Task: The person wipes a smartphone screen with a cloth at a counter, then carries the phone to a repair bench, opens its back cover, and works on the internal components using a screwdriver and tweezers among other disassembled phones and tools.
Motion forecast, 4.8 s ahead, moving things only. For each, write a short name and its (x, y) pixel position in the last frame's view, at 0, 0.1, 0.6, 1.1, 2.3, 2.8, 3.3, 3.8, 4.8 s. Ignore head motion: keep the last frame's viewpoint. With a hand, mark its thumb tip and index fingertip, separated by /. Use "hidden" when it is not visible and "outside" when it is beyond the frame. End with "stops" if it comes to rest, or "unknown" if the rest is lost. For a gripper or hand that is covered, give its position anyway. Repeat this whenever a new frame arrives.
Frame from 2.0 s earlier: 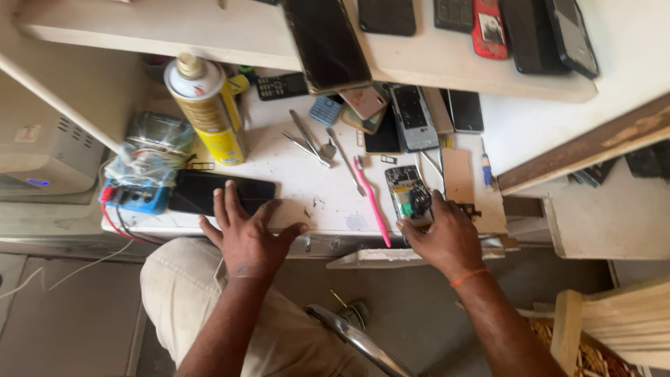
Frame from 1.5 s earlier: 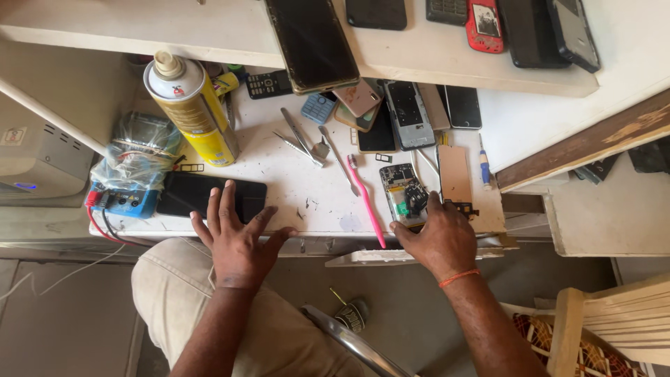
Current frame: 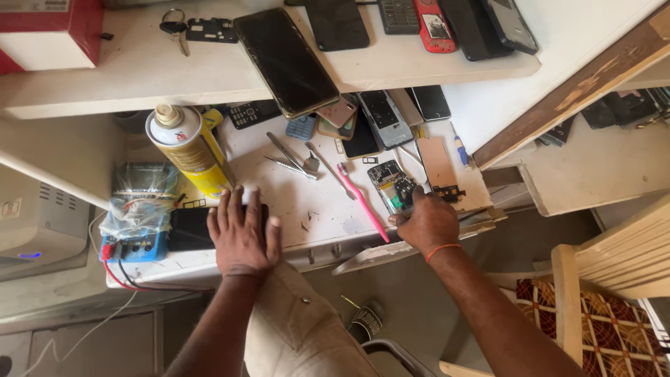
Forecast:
opened smartphone with exposed battery: (395, 188) (395, 188) (396, 188) (394, 190) (390, 195) (391, 201) (363, 203) (300, 216) (300, 213)
small black phone speaker module: (405, 191) (404, 189) (404, 189) (405, 189) (400, 191) (400, 196) (373, 197) (312, 209) (307, 205)
left hand: (277, 221)/(254, 189) (268, 217)/(252, 188) (266, 222)/(253, 191) (266, 223)/(253, 194) (273, 225)/(271, 205) (273, 230)/(273, 211) (276, 237)/(268, 212) (271, 254)/(254, 218) (275, 226)/(265, 201)
right hand: (392, 218)/(415, 199) (391, 218)/(414, 199) (388, 220)/(413, 201) (395, 216)/(418, 202) (398, 218)/(424, 181) (399, 225)/(420, 187) (377, 231)/(396, 181) (320, 237)/(333, 188) (364, 222)/(359, 208)

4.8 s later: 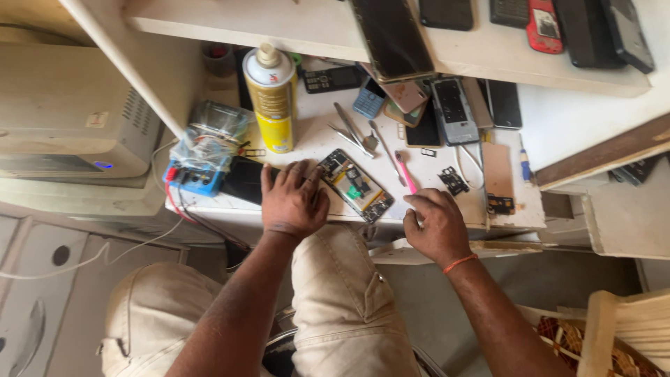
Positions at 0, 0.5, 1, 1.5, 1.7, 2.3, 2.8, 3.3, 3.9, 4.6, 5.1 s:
small black phone speaker module: (358, 180) (358, 180) (358, 179) (362, 178) (364, 178) (392, 169) (393, 167) (394, 167) (397, 164) (401, 162) (406, 157)
right hand: (409, 210)/(407, 196) (369, 194)/(376, 180) (364, 193)/(373, 187) (366, 191)/(378, 186) (370, 187)/(378, 183) (395, 181)/(397, 167) (393, 171)/(398, 171) (385, 168)/(395, 169) (384, 166)/(392, 163) (390, 165)/(398, 163) (393, 155)/(399, 166)

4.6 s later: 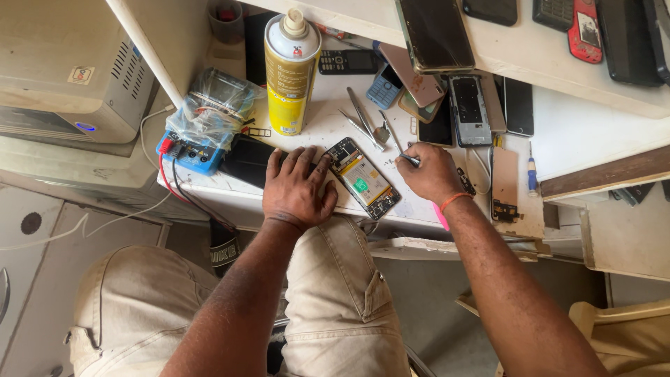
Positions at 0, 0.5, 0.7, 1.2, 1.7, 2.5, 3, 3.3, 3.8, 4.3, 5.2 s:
small black phone speaker module: (409, 159) (415, 154) (411, 163) (409, 154) (409, 169) (411, 153) (393, 180) (389, 173) (397, 171) (396, 182) (395, 201)
left hand: (330, 185)/(325, 154) (330, 185)/(325, 154) (330, 185)/(325, 155) (329, 185)/(324, 155) (330, 185)/(324, 154) (370, 167)/(368, 164) (379, 171)/(383, 183) (372, 168)/(378, 177) (381, 179)/(386, 177) (374, 173)/(386, 174) (348, 188)/(349, 197)
right hand: (398, 161)/(405, 159) (402, 151)/(407, 162) (411, 151)/(406, 156) (400, 151)/(402, 156) (405, 150)/(404, 157) (422, 156)/(427, 151) (409, 192)/(407, 185) (414, 190)/(414, 169) (407, 182)/(407, 169) (413, 185)/(413, 175) (406, 191)/(405, 181)

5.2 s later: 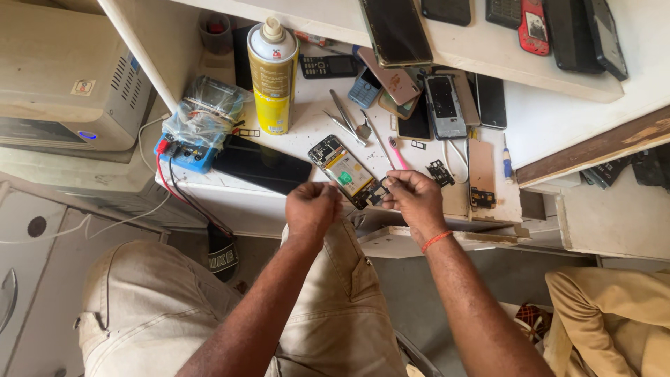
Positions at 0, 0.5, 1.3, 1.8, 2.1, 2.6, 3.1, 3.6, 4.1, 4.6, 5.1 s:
small black phone speaker module: (380, 193) (399, 184) (371, 193) (369, 194) (368, 195) (367, 194) (367, 192) (367, 192) (366, 187) stops
left hand: (335, 182)/(337, 190) (361, 202)/(359, 210) (358, 209)/(355, 211) (362, 208)/(356, 212) (361, 206)/(355, 211) (360, 204)/(353, 211) (361, 199)/(354, 211) (364, 200)/(347, 204) (359, 198)/(348, 175) stops
right hand: (389, 182)/(389, 174) (402, 187)/(408, 186) (374, 193)/(382, 183) (372, 193)/(381, 181) (370, 195)/(381, 180) (370, 197)/(378, 179) (369, 197)/(378, 184) (368, 192)/(388, 195) (381, 181)/(387, 182) (380, 159)/(380, 155) (382, 160)/(382, 158)

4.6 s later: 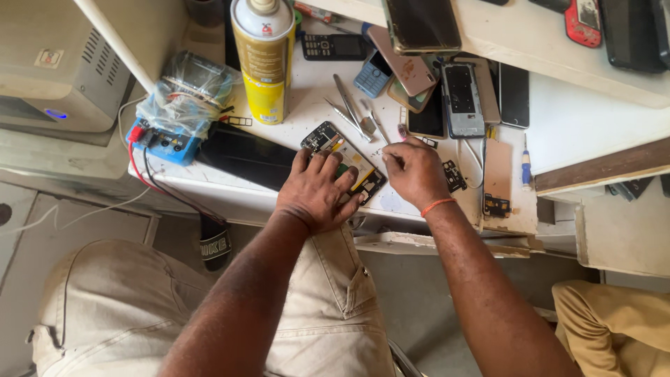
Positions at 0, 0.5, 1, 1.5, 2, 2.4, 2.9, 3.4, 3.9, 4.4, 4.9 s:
right hand: (385, 156)/(386, 151) (388, 157)/(388, 154) (387, 149)/(390, 150) (375, 181)/(377, 178) (375, 181)/(376, 178) (379, 182)/(377, 176) (379, 189)/(370, 180) (381, 189)/(374, 178) (368, 186)/(369, 180) (370, 188)/(371, 183) (370, 181)/(373, 177)

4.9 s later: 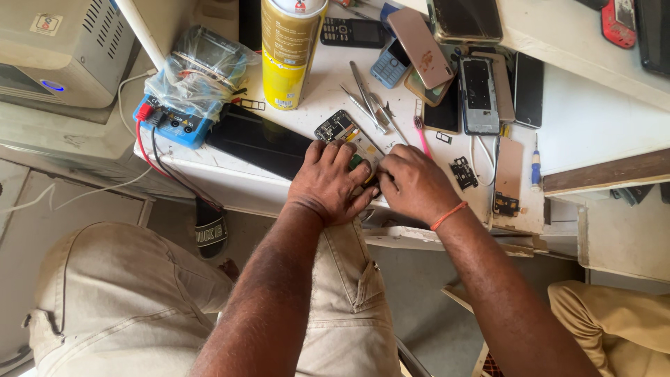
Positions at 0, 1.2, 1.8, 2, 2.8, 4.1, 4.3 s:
right hand: (383, 175)/(387, 171) (391, 176)/(389, 170) (394, 190)/(382, 177) (393, 189)/(383, 177) (397, 184)/(389, 172) (390, 170)/(392, 168) (392, 177)/(393, 175)

